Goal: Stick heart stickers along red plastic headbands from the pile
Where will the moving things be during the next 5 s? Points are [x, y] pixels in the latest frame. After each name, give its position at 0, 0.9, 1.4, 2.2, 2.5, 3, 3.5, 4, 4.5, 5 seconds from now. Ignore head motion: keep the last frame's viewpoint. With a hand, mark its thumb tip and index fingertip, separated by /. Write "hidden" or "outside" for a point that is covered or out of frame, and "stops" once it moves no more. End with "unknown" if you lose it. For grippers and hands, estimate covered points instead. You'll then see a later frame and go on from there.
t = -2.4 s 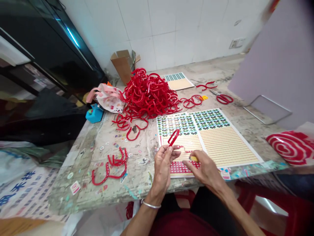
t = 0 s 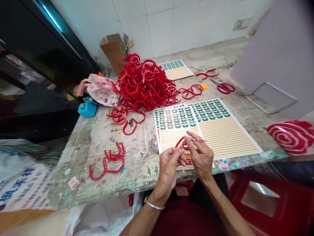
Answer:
red plastic headband: [180, 142] [180, 146] [182, 148] [185, 151] [185, 150] [189, 155] [186, 160] [188, 161] [194, 156] [192, 155]
heart sticker strip: [194, 140] [199, 143] [201, 144] [199, 137] [196, 139] [191, 145] [191, 144] [192, 147] [194, 150] [197, 145]
left hand: [184, 149]/[185, 154] [185, 153]/[188, 158] [189, 154]/[188, 161] [189, 158]/[188, 167] [188, 160]/[185, 170] [191, 164]/[197, 162] [184, 154]/[193, 163] [188, 156]/[194, 165] [195, 169]/[199, 171] [188, 167]/[193, 172]
right hand: [188, 143]/[184, 140] [186, 148]/[184, 146] [186, 154]/[182, 143] [194, 143]/[191, 141] [191, 145]/[188, 145] [190, 149]/[187, 146] [188, 149]/[186, 145] [188, 151]/[185, 146] [194, 144]/[191, 143] [201, 140]/[198, 141]

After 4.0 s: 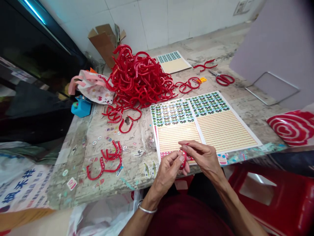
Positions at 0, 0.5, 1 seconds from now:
red plastic headband: [184, 159] [191, 154] [188, 152]
left hand: [184, 155]/[190, 163] [191, 167]/[196, 169] [185, 165]/[190, 170]
right hand: [185, 148]/[181, 144] [190, 141]/[188, 140] [197, 137]/[195, 138]

